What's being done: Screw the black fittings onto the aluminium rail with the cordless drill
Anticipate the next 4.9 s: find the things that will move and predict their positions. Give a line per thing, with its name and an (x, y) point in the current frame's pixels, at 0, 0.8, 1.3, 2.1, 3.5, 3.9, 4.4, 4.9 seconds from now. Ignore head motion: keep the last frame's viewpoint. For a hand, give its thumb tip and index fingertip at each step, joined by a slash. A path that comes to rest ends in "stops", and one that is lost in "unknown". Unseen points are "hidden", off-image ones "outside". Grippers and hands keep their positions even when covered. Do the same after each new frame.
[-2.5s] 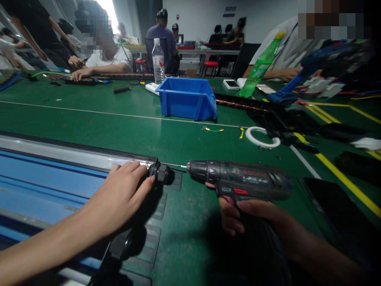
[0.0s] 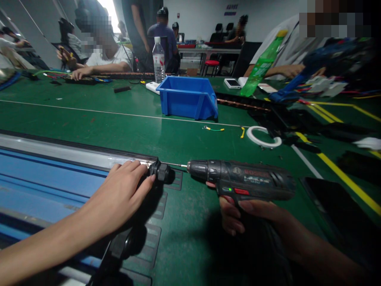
black and red cordless drill: (245, 187) (245, 186) (245, 186) (245, 186) (247, 187) (271, 202) outside outside
left hand: (154, 177)/(149, 184) (154, 177)/(149, 184) (154, 177)/(149, 184) (154, 177)/(149, 184) (151, 175)/(147, 183) (151, 175)/(142, 182) (251, 161)/(230, 165) (276, 170)/(272, 159)
right hand: (239, 200)/(231, 203) (237, 199)/(215, 183) (238, 199)/(217, 189) (239, 200)/(214, 185) (247, 203)/(216, 190) (257, 209)/(235, 198) outside/(275, 262) outside

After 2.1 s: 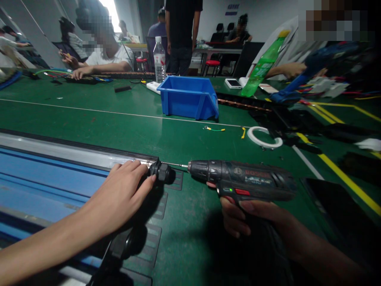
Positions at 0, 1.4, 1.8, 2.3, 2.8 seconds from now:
black and red cordless drill: (246, 187) (248, 188) (272, 203) outside outside
left hand: (155, 177)/(149, 184) (152, 175)/(147, 183) (152, 175)/(142, 182) (253, 161)/(231, 165) (277, 170)/(273, 160)
right hand: (240, 201)/(215, 185) (248, 204)/(217, 190) (259, 210)/(236, 199) outside/(276, 263) outside

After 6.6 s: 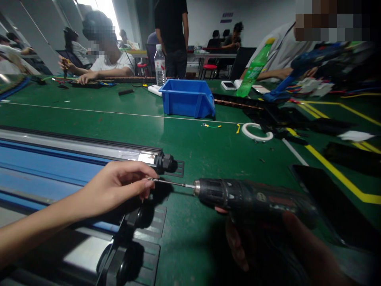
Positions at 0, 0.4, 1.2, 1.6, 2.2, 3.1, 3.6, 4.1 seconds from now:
black and red cordless drill: hidden hidden (287, 221) (276, 210) (278, 212) (279, 216) stops
left hand: (153, 183)/(156, 184) (167, 191)/(168, 195) (196, 190)/(193, 195) (187, 199)/(193, 198) (190, 197)/(194, 198) (150, 159)/(156, 153) (148, 156)/(153, 150) (147, 154)/(151, 148)

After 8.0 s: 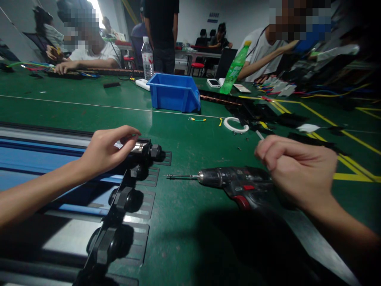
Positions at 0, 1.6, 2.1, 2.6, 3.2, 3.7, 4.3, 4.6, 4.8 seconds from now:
black and red cordless drill: (246, 187) (246, 187) (246, 187) (246, 187) (246, 187) (246, 187) (250, 184) (290, 176) (289, 185)
left hand: (135, 142)/(139, 137) (135, 142)/(139, 138) (135, 141)/(139, 138) (134, 142)/(138, 138) (158, 152)/(161, 154) (225, 194)/(216, 177) (225, 190)/(226, 173) (242, 165)/(262, 150) (241, 171)/(263, 153)
right hand: (270, 159)/(277, 173) (253, 144)/(262, 166) unknown

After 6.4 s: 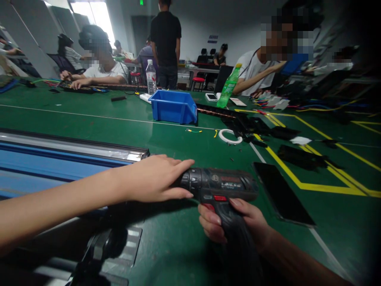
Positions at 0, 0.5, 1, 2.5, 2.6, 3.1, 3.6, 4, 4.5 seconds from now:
black and red cordless drill: (223, 197) (248, 201) (232, 204) (231, 194) (231, 191) (224, 192) (220, 192) (219, 191) (217, 188)
left hand: (191, 194)/(191, 165) (214, 200)/(204, 172) (200, 201)/(194, 173) (198, 191)/(195, 166) (198, 187)/(197, 163) (141, 155)/(143, 151) (144, 157)/(137, 163) (145, 161)/(138, 165) (144, 162)/(142, 167)
right hand: (232, 197)/(217, 222) (284, 222)/(245, 241) (245, 227)/(223, 233) (235, 212)/(220, 220) (235, 210)/(222, 215) (226, 205)/(216, 214) (217, 201)/(210, 211) (216, 201)/(209, 209) (214, 197)/(208, 207)

